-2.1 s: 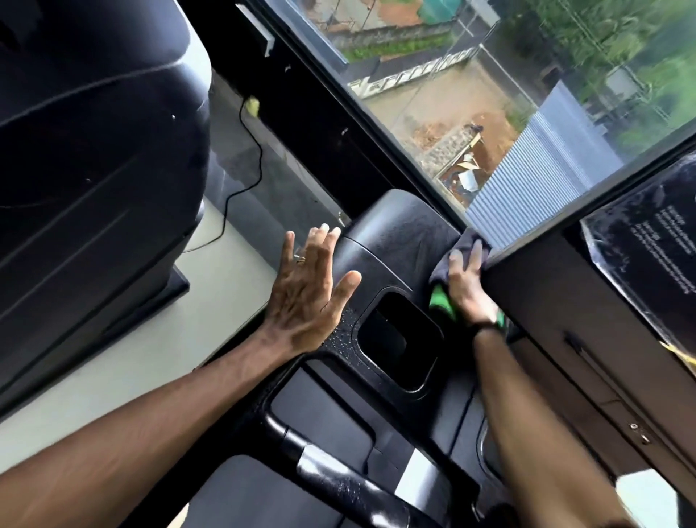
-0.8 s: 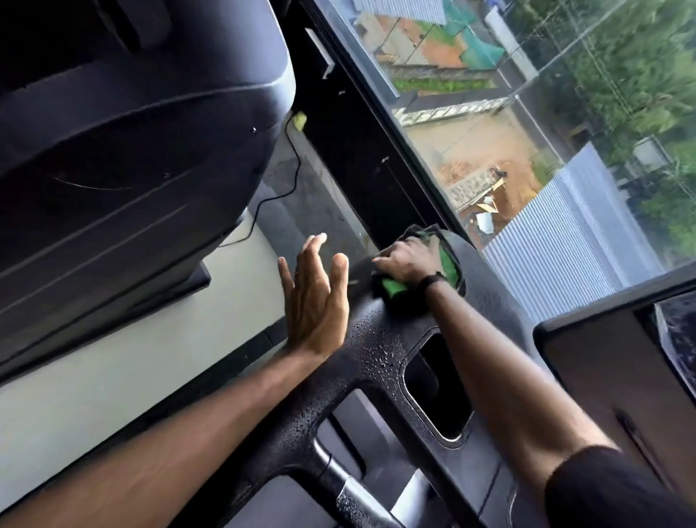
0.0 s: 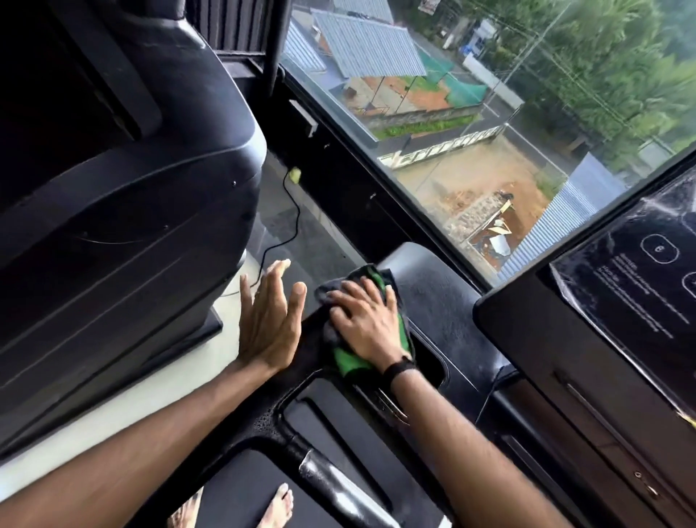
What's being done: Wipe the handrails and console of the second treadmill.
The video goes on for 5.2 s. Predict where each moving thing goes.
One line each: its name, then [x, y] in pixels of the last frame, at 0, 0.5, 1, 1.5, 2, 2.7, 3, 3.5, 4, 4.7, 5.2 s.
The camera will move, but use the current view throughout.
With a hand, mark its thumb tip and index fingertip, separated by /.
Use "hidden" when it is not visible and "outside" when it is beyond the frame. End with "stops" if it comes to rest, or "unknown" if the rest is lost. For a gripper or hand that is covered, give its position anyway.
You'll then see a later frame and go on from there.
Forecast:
dark grey and green cleaning cloth: [361, 321] [401, 270] [361, 375] [386, 402] [379, 400] [400, 414] [395, 406] [384, 398] [390, 391] [378, 389] [426, 415]
left hand: [299, 284]/[287, 263] [309, 297]/[289, 270] [314, 305]/[294, 280] [314, 307]/[297, 282] [318, 313]/[303, 285] [320, 316]/[309, 289] [322, 312]/[307, 286] [317, 310]/[299, 286] [318, 308]/[303, 285] [319, 309]/[300, 285] [320, 314]/[307, 290]
right hand: [333, 309]/[328, 294] [375, 261]/[381, 266] [308, 378]/[322, 331] [347, 419]/[378, 385] [342, 398]/[376, 374] [365, 393]/[380, 388] [359, 362]/[363, 362] [349, 351]/[374, 372] [390, 341]/[390, 367] [371, 342]/[374, 357] [466, 386]/[442, 402]

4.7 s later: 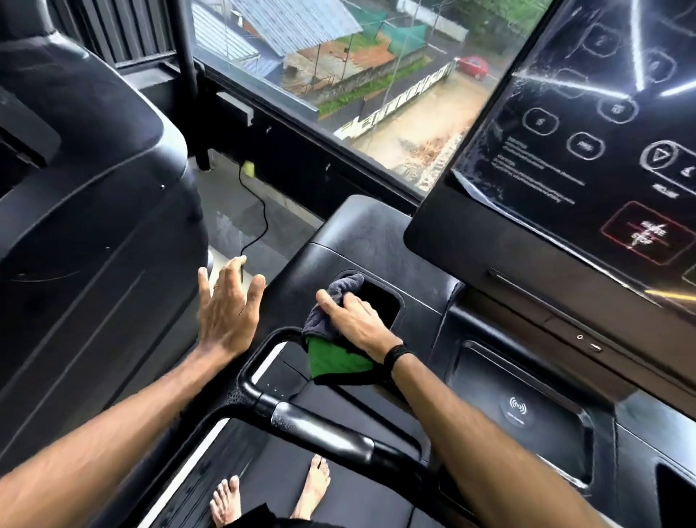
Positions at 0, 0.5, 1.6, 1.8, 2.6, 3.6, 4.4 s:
dark grey and green cleaning cloth: [339, 335] [374, 341] [274, 321] [285, 339] [298, 186] [324, 246] [379, 231]
left hand: [258, 277]/[241, 262] [259, 281]/[248, 265] [240, 279]/[238, 295] [257, 289]/[246, 301] [263, 202]/[262, 174] [250, 293]/[239, 274] [251, 291]/[231, 270]
right hand: [318, 294]/[333, 309] [402, 303]/[388, 326] [260, 306]/[262, 281] [281, 325]/[279, 291] [337, 196]/[328, 172] [288, 251]/[302, 244] [353, 220]/[379, 206]

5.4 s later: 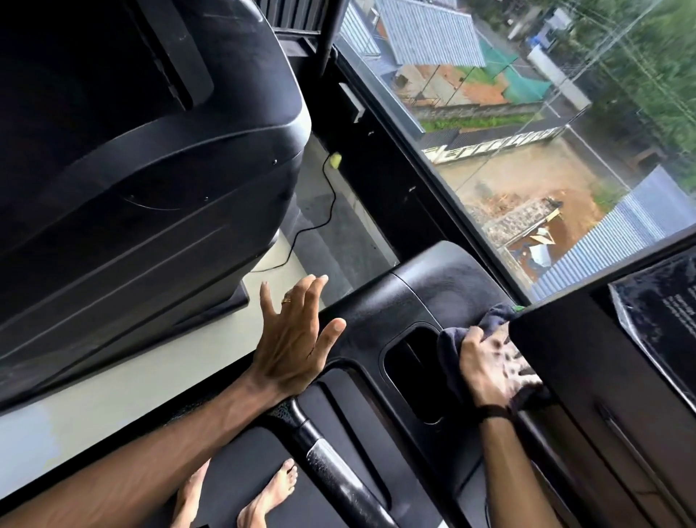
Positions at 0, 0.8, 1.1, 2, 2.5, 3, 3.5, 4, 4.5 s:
dark grey and green cleaning cloth: [473, 348] [292, 376] [327, 338] [319, 443] [321, 443] [329, 461] [344, 481] [381, 518] outside
left hand: [339, 312]/[320, 279] [216, 272]/[237, 296] [188, 302]/[211, 326] [294, 327]/[297, 336] [331, 356]/[328, 346] [345, 376]/[334, 354] [346, 383]/[334, 353] [417, 440]/[409, 415] [461, 493]/[453, 464]
right hand: [479, 312]/[495, 316] [255, 375]/[251, 352] [286, 320]/[304, 327] [281, 458]/[316, 417] [292, 452]/[311, 431] [312, 460]/[325, 444] [324, 479]/[341, 453] [356, 523]/[374, 501] outside/[400, 527]

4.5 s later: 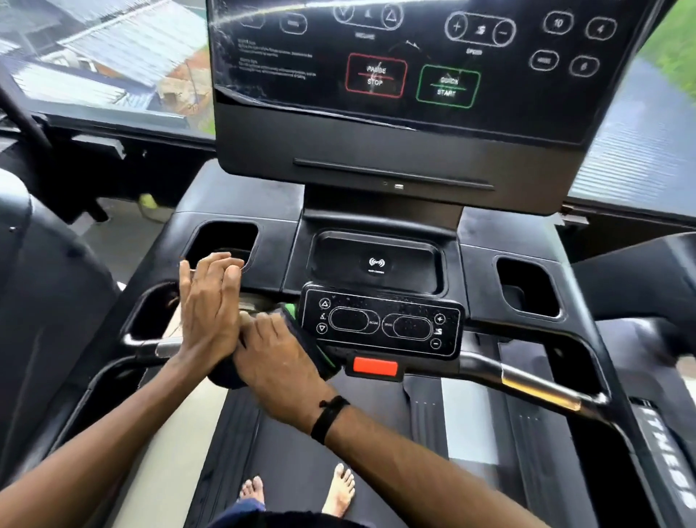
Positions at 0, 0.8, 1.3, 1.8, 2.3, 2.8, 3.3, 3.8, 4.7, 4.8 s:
dark grey and green cleaning cloth: [272, 346] [296, 323] [407, 312] [441, 334] [397, 330] [331, 320] [387, 336] [429, 346] [286, 329] [284, 327]
left hand: [225, 269]/[242, 268] [244, 294]/[263, 280] [274, 289]/[284, 269] [280, 289]/[285, 269] [277, 285]/[283, 268] [271, 285]/[277, 268] [272, 288]/[280, 272] [276, 290]/[282, 272] [166, 311]/[168, 293] [113, 340]/[114, 324]
right hand: [259, 367]/[244, 328] [275, 371]/[303, 308] [396, 308]/[449, 279] [388, 342]/[469, 310] [334, 332]/[394, 297] [273, 339]/[313, 289] [360, 344]/[377, 300] [401, 349]/[435, 315] [258, 346]/[233, 315] [246, 340]/[227, 313]

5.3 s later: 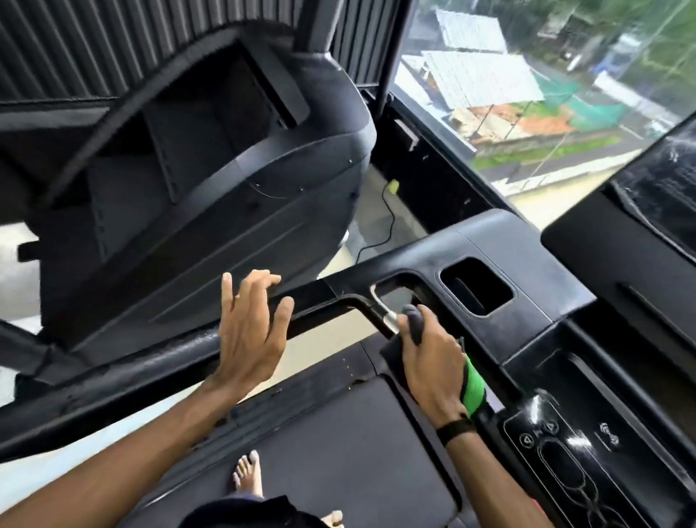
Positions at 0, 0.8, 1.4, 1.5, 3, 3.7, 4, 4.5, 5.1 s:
dark grey and green cleaning cloth: [435, 359] [292, 297] [268, 315] [271, 315] [290, 310] [254, 313] [211, 327] [231, 336] [254, 315]
left hand: [280, 296]/[274, 282] [188, 300]/[175, 296] [192, 300]/[174, 294] [190, 300]/[170, 296] [88, 364]/[58, 357] [92, 354]/[51, 351] [88, 354]/[46, 345] [83, 357]/[49, 346] [91, 355]/[54, 337]
right hand: [408, 311]/[414, 305] [249, 293]/[275, 289] [221, 312]/[233, 305] [228, 320]/[234, 304] [256, 310]/[264, 294] [210, 311]/[221, 324] [165, 335]/[182, 342] [185, 346]/[188, 329] [209, 305]/[234, 309]

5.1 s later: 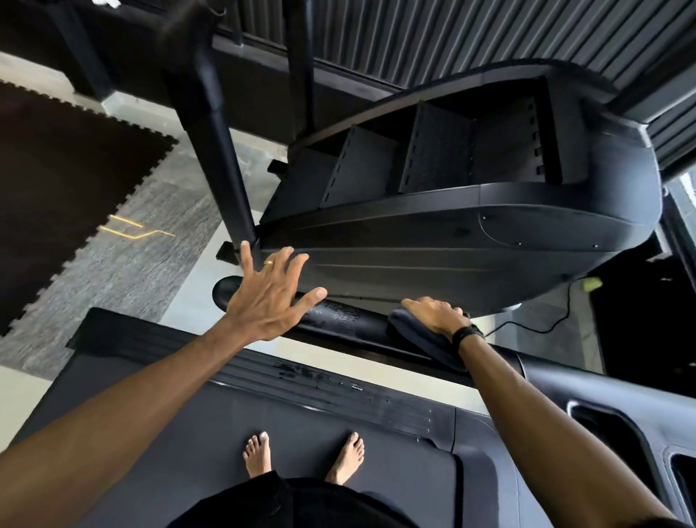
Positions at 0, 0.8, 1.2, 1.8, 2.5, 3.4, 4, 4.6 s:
dark grey and green cleaning cloth: [424, 335] [343, 324] [387, 332] [324, 306] [351, 321] [316, 315] [264, 293] [322, 293]
left hand: [321, 289]/[301, 257] [309, 273]/[298, 246] [280, 261]/[269, 246] [271, 252]/[266, 242] [224, 231]/[238, 234] [200, 231]/[213, 227] [175, 247]/[188, 244] [175, 238]/[193, 237]
right hand: [398, 302]/[407, 316] [322, 300]/[336, 302] [370, 300]/[382, 308] [297, 274]/[314, 281] [318, 285]/[332, 288] [289, 290]/[306, 289] [216, 264]/[234, 274] [293, 278]/[309, 291]

